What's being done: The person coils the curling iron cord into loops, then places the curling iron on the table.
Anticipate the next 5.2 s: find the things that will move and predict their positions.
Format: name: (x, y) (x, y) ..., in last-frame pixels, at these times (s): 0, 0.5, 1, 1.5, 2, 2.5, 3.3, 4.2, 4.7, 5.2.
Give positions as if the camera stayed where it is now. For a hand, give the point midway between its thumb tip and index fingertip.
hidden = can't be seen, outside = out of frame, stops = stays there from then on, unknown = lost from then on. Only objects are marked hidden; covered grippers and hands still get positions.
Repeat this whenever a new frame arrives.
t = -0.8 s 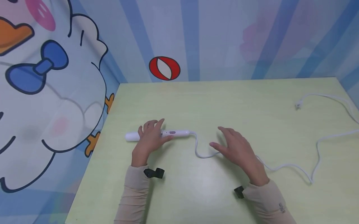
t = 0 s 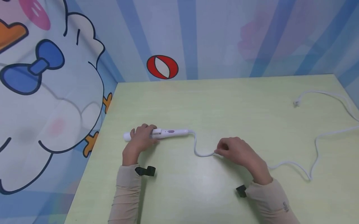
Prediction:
white curling iron with cord: (157, 134) (157, 133) (162, 132) (172, 138) (178, 142) (179, 141) (177, 128) (184, 139) (184, 140) (182, 128)
left hand: (159, 133) (159, 133) (164, 131) (174, 137) (178, 141) (179, 141) (177, 131) (183, 141) (184, 141) (180, 131)
right hand: (214, 149) (216, 151) (215, 146) (212, 136) (208, 128) (206, 130) (209, 143) (218, 128) (217, 122) (209, 122)

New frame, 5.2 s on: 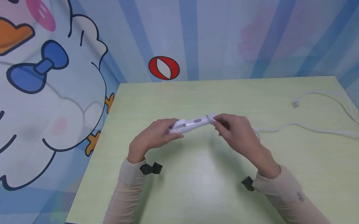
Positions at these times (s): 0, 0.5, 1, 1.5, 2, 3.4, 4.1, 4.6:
white curling iron with cord: (182, 128) (179, 125) (181, 130) (184, 139) (188, 143) (183, 132) (187, 144) (191, 142)
left hand: (181, 130) (179, 128) (180, 132) (183, 140) (185, 144) (183, 134) (184, 145) (188, 144)
right hand: (210, 122) (207, 133) (210, 133) (214, 128) (215, 122) (208, 135) (215, 130) (216, 124)

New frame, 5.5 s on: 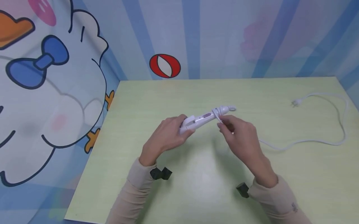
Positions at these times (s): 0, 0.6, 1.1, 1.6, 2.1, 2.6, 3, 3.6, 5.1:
white curling iron with cord: (190, 124) (187, 124) (188, 128) (191, 137) (194, 137) (194, 127) (191, 120) (190, 121) (192, 138)
left hand: (190, 127) (187, 126) (188, 131) (191, 142) (191, 140) (193, 130) (190, 124) (190, 124) (192, 141)
right hand: (215, 121) (212, 126) (218, 123) (216, 124) (218, 119) (216, 119) (213, 121) (209, 126) (215, 130)

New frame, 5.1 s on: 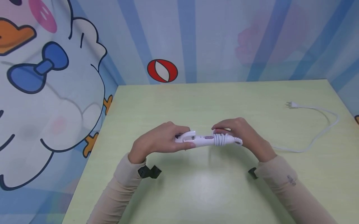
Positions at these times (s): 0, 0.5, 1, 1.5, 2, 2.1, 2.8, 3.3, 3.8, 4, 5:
white curling iron with cord: (190, 139) (192, 143) (193, 139) (191, 131) (190, 125) (190, 125) (189, 122) (191, 124) (191, 128) (191, 129) (192, 142)
left hand: (190, 142) (192, 146) (192, 142) (190, 133) (191, 128) (190, 127) (190, 124) (192, 126) (193, 129) (194, 131) (192, 144)

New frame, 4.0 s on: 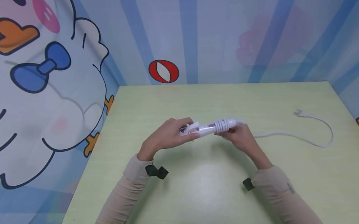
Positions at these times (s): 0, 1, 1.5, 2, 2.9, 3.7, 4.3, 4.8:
white curling iron with cord: (192, 129) (193, 143) (195, 143) (193, 136) (191, 124) (193, 128) (194, 133) (196, 141)
left hand: (195, 131) (193, 144) (194, 144) (194, 136) (191, 125) (194, 127) (195, 132) (196, 140)

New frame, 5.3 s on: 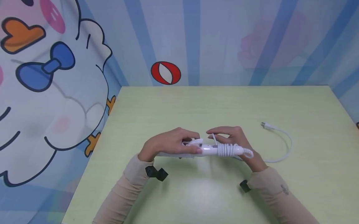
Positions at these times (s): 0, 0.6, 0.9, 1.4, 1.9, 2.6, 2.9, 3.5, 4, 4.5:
white curling iron with cord: (199, 149) (200, 153) (200, 151) (196, 138) (193, 124) (194, 123) (197, 129) (200, 140) (201, 148) (201, 150)
left hand: (198, 147) (198, 151) (197, 150) (194, 139) (190, 126) (194, 123) (198, 127) (198, 138) (197, 146) (197, 148)
right hand: (208, 133) (211, 130) (212, 129) (213, 127) (211, 125) (210, 129) (211, 128) (214, 130) (211, 133) (216, 133)

